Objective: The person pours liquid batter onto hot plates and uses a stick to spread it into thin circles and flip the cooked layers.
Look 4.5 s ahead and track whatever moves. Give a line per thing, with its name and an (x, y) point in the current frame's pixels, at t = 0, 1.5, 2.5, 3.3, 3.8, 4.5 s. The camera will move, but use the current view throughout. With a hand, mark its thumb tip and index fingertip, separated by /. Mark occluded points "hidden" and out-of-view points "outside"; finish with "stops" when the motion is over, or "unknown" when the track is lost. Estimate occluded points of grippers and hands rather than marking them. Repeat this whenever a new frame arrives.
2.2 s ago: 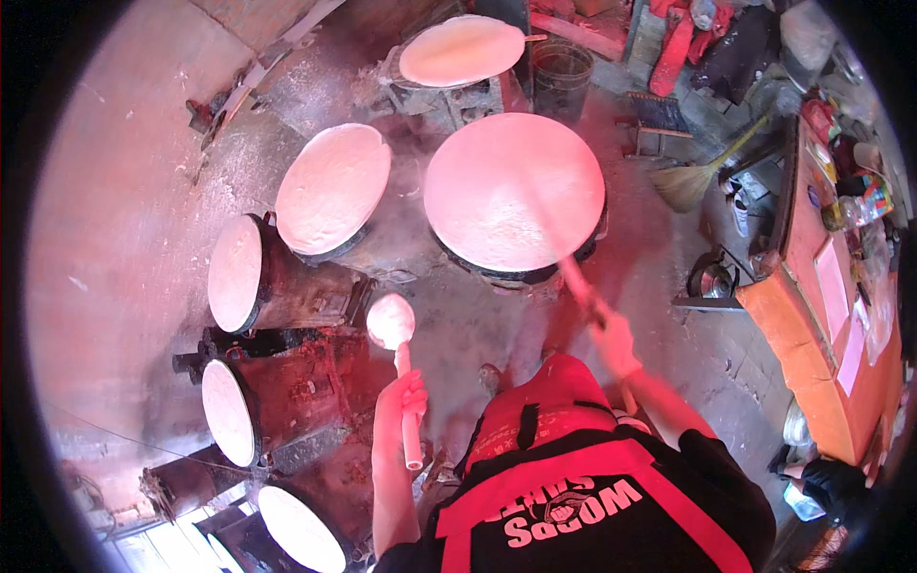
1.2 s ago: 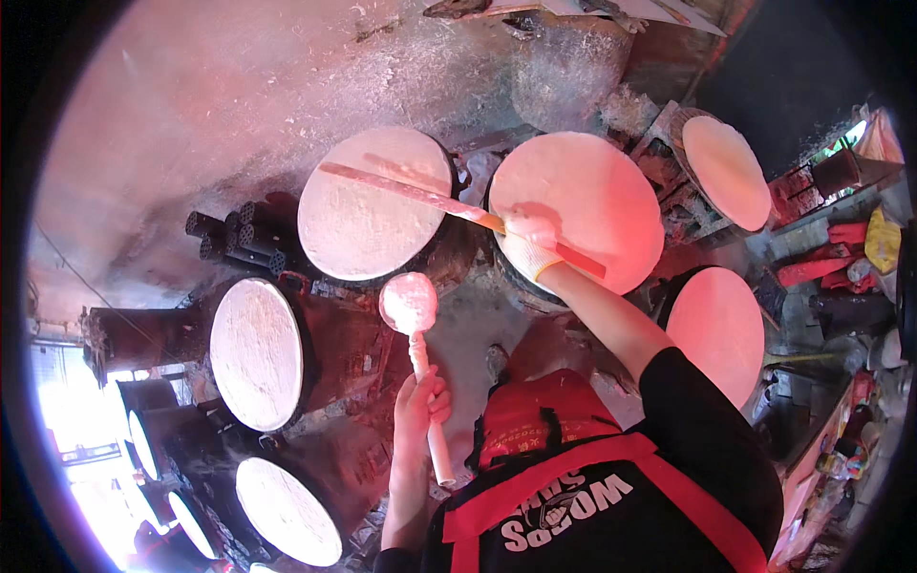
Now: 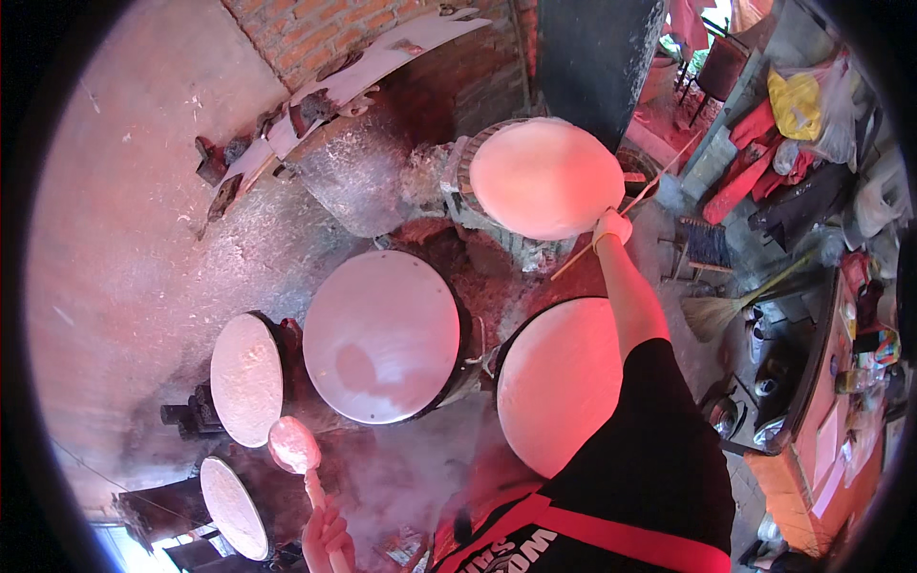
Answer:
metal ladle with pale handle: (308, 476) (279, 290) (295, 471) (332, 506) (332, 513) (327, 506)
long flat wooden stick: (625, 212) (441, 404) (396, 376) (416, 341) (398, 329) (453, 345)
left hand: (317, 514)/(325, 510) (286, 340)/(282, 331) (313, 472)/(316, 479) (349, 501)/(354, 501) (349, 508)/(351, 503) (348, 512)/(352, 504)
right hand: (612, 207)/(611, 209) (433, 418)/(442, 398) (403, 386)/(402, 370) (434, 356)/(429, 345) (438, 333)/(426, 326) (468, 358)/(458, 344)

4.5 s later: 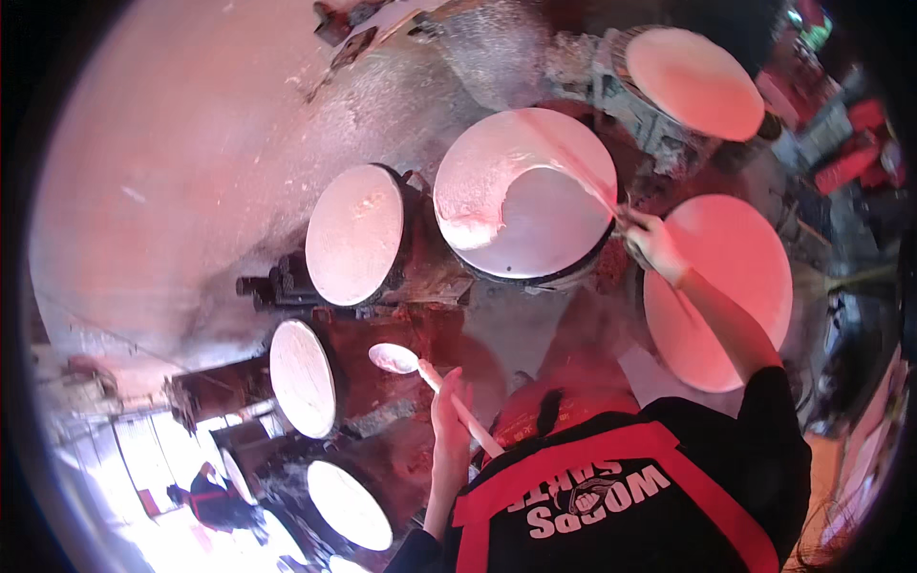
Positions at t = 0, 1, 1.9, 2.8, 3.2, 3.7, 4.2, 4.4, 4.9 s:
metal ladle with pale handle: (427, 372) (370, 426) (419, 400) (468, 387) (438, 376) (457, 371) (448, 376) (458, 372) (497, 255)
long flat wooden stick: (609, 209) (454, 263) (566, 285) (613, 223) (606, 254) (567, 265) (578, 262) (591, 258) (562, 297)
left hand: (451, 380)/(455, 373) (389, 442)/(396, 432) (441, 418)/(444, 406) (493, 406)/(499, 398) (456, 394)/(463, 392) (468, 394)/(474, 395) (459, 396)/(463, 395) (467, 395)/(471, 391) (510, 264)/(507, 269)
right hand: (624, 225)/(613, 210) (449, 277)/(453, 265) (569, 301)/(567, 288) (622, 240)/(616, 229) (597, 263)/(608, 243) (559, 273)/(563, 257) (583, 274)/(585, 258) (593, 267)/(595, 249) (569, 330)/(572, 312)

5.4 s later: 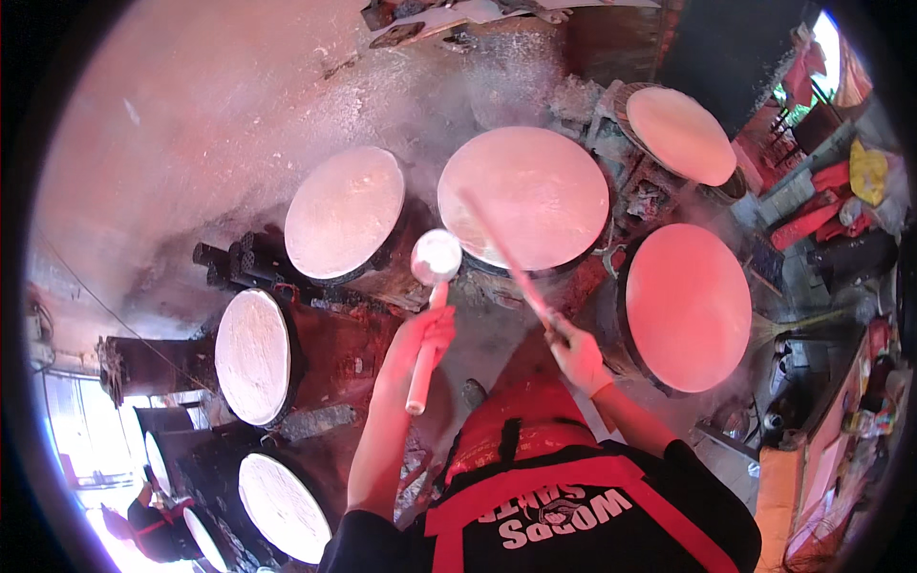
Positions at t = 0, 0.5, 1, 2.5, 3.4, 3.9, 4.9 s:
metal ladle with pale handle: (436, 298) (358, 427) (324, 525) outside outside outside outside
long flat wooden stick: (536, 301) (438, 291) (277, 436) outside (290, 566) outside outside
thin round pancake: (252, 357) (252, 357) (249, 372) outside outside stops
left hand: (442, 308)/(443, 311) (365, 431)/(370, 426) (334, 520)/(332, 516) outside outside outside outside
right hand: (554, 336)/(552, 317) (504, 349)/(498, 321) (291, 420)/(273, 405) outside (293, 572)/(295, 572) outside outside

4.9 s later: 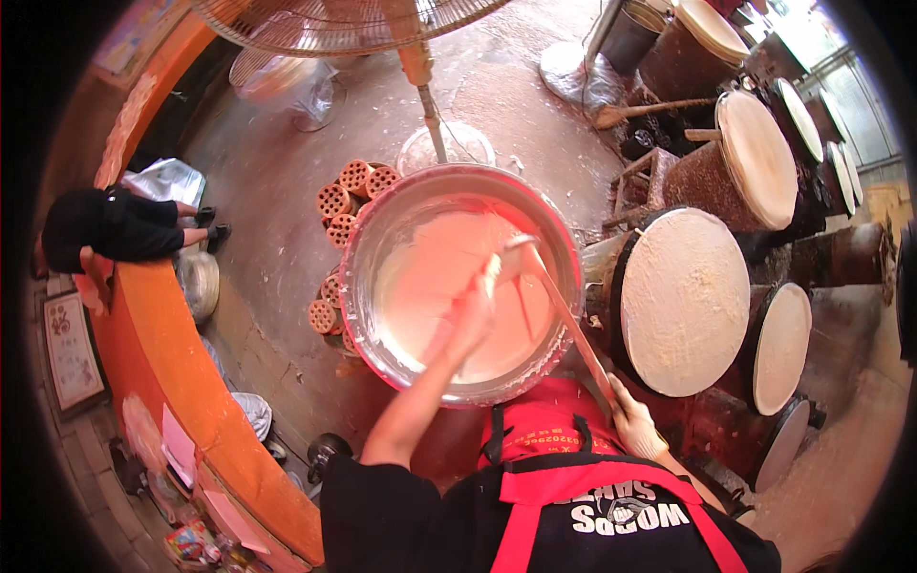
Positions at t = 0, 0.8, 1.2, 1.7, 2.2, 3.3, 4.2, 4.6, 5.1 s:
metal ladle with pale handle: (494, 265) (471, 303) (320, 511) (423, 483) (677, 481) (790, 471) (777, 447) (762, 434) (747, 434)
long flat wooden stick: (580, 341) (558, 354) (558, 412) (540, 436) (695, 470) (758, 499) (773, 461) (764, 480) (777, 460)
left hand: (490, 288)/(487, 273) (485, 326)/(487, 317) (340, 519)/(346, 488) (425, 479)/(424, 486) (671, 485)/(666, 490) (783, 476)/(787, 470) (763, 464)/(761, 464) (749, 453)/(745, 453) (736, 453)/(732, 452)
right hand: (616, 406)/(615, 376) (591, 391)/(584, 358) (593, 428)/(586, 401) (578, 452)/(559, 438) (692, 498)/(715, 491) (743, 508)/(752, 507) (776, 461)/(778, 458) (760, 483)/(763, 479) (771, 467)/(778, 457)

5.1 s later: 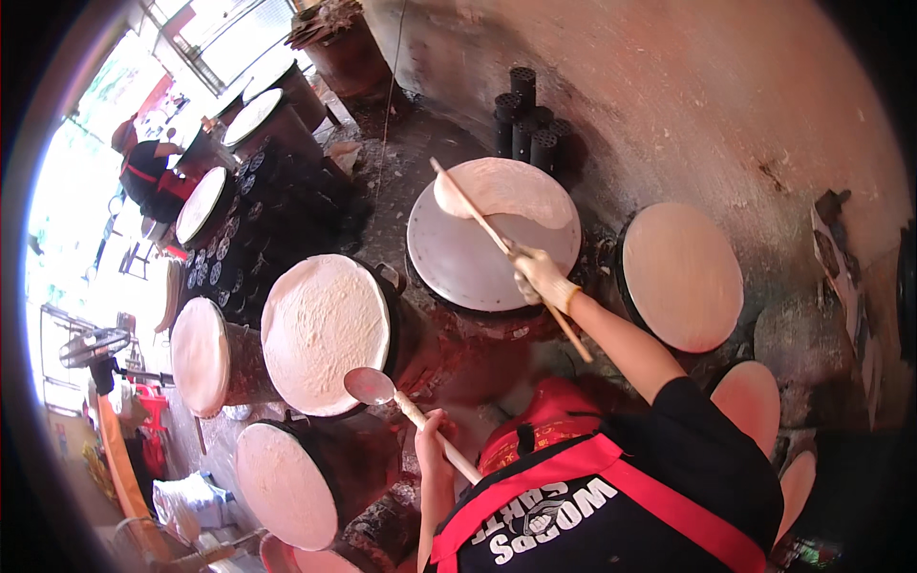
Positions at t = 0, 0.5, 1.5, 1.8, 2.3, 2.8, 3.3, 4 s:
metal ladle with pale handle: (405, 405) (448, 407) (474, 450) (478, 448) (443, 408) (404, 503) (416, 502) (470, 441)
long flat wooden stick: (509, 254) (523, 250) (521, 244) (533, 250) (584, 306) (424, 290) (517, 323) (537, 328)
left hand: (439, 412)/(441, 414) (480, 405)/(475, 393) (502, 438)/(495, 431) (508, 439)/(503, 433) (471, 418)/(471, 413) (430, 514)/(433, 505) (441, 512)/(443, 498) (497, 455)/(498, 442)
right hand: (519, 265)/(505, 249) (540, 261)/(523, 248) (569, 236)/(554, 241) (579, 246)/(562, 251) (646, 327)/(628, 319) (425, 295)/(425, 292) (520, 326)/(522, 308) (554, 326)/(542, 314)

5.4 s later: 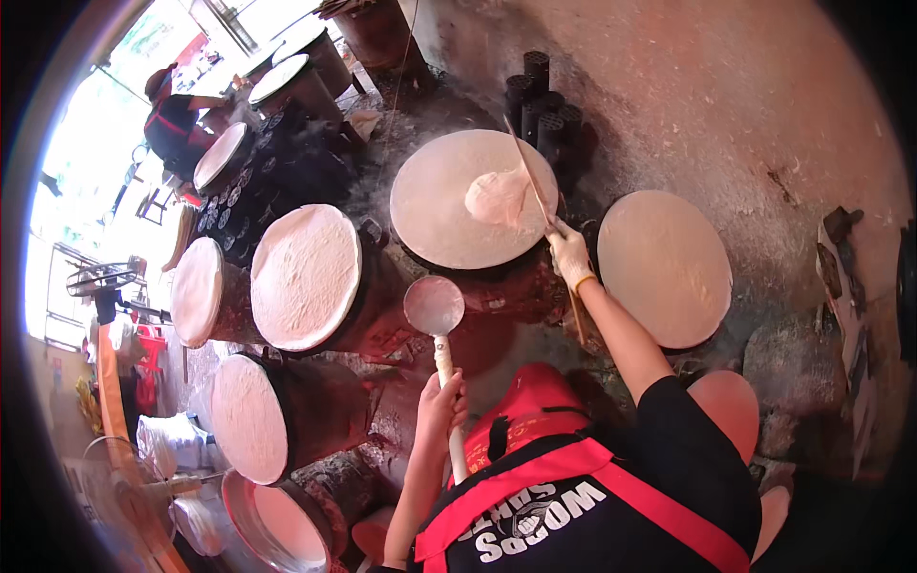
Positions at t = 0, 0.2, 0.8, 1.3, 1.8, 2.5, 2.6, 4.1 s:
metal ladle with pale handle: (443, 351) (438, 313) (419, 270) (355, 408) (306, 473) (293, 470) (275, 465) (263, 275)
long flat wooden stick: (547, 222) (532, 254) (557, 273) (543, 291) (317, 362) (195, 272) hidden (330, 236)
thin round pancake: (305, 276) (305, 276) (305, 276) (305, 276) (298, 283) (226, 269) (195, 255) (170, 283)
left hand: (456, 375)/(458, 375) (451, 329)/(448, 339) (431, 282)/(429, 291) (373, 421)/(370, 429) (316, 481)/(321, 476) (301, 481)/(305, 467) (283, 472)/(286, 461) (265, 300)/(257, 298)
right hand: (541, 238)/(537, 227) (549, 274)/(543, 262) (549, 243)/(545, 237) (544, 320)/(551, 301) (348, 345)/(327, 327) (196, 277)/(197, 273) (144, 240)/(147, 235) (370, 245)/(349, 232)

